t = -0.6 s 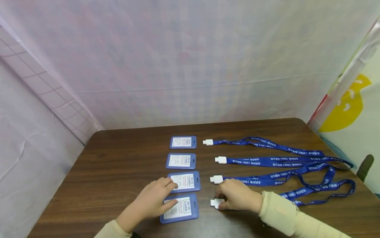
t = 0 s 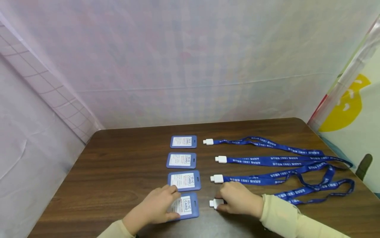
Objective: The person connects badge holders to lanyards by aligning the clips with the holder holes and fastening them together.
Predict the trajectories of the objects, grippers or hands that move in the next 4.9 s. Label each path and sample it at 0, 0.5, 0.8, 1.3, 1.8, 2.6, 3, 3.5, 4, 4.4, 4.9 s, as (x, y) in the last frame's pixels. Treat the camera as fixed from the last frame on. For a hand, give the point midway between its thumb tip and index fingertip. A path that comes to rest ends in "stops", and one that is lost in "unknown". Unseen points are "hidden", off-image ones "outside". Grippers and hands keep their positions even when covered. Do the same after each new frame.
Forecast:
blue lanyard with white clip: (289, 194) (288, 194) (288, 195) (287, 194) (286, 194) (283, 194) (282, 194) (281, 194) (279, 194) stops
right hand: (217, 205) (216, 203) (215, 203) (215, 203) (214, 204) (208, 204) (207, 203) (206, 204) (204, 204) stops

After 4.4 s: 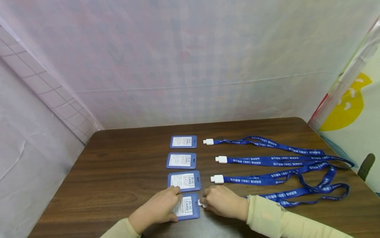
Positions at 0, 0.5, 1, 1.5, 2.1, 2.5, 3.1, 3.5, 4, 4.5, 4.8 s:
left hand: (178, 209) (177, 211) (177, 212) (177, 212) (177, 212) (176, 213) (177, 213) (176, 213) (177, 211) (180, 203) (181, 194)

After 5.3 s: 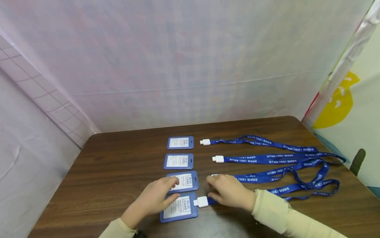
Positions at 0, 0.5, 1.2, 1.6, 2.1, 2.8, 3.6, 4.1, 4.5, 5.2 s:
blue lanyard with white clip: (274, 173) (274, 173) (273, 173) (273, 173) (273, 173) (273, 172) (271, 172) (269, 173) (268, 172) (266, 172)
left hand: (178, 189) (177, 186) (176, 181) (175, 178) (176, 176) (177, 182) stops
right hand: (208, 191) (210, 183) (211, 178) (212, 180) (214, 181) (214, 181) (212, 180) (209, 181) (208, 181) (205, 181)

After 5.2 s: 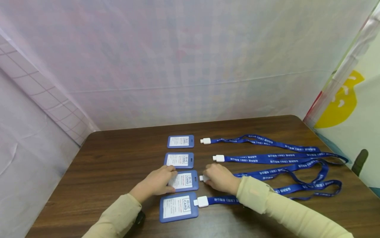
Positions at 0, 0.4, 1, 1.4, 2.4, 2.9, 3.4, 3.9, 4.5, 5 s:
blue lanyard with white clip: (267, 173) (266, 173) (265, 173) (265, 173) (264, 173) (264, 172) (263, 172) (264, 172) (244, 178) (244, 178)
right hand: (205, 181) (201, 181) (200, 181) (200, 180) (199, 180) (197, 180) (198, 180) (203, 180) (212, 178) (216, 171)

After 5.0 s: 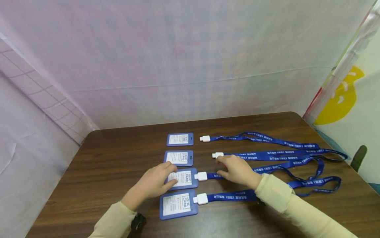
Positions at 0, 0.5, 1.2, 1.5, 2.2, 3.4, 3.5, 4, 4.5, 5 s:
left hand: (176, 176) (176, 177) (175, 177) (175, 176) (175, 172) (174, 154) (174, 154) (171, 157) stops
right hand: (215, 169) (219, 159) (216, 154) (215, 155) (214, 157) stops

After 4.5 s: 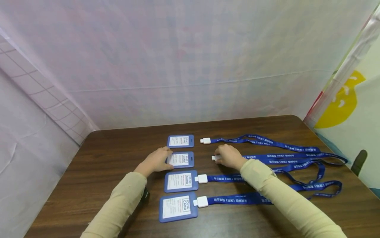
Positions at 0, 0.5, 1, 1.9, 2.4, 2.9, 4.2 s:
blue lanyard with white clip: (281, 158) (279, 158) (277, 157) (275, 158) (273, 158) (272, 158) (269, 158)
right hand: (214, 159) (212, 159) (210, 158) (207, 159) (206, 159) (205, 159) (202, 159)

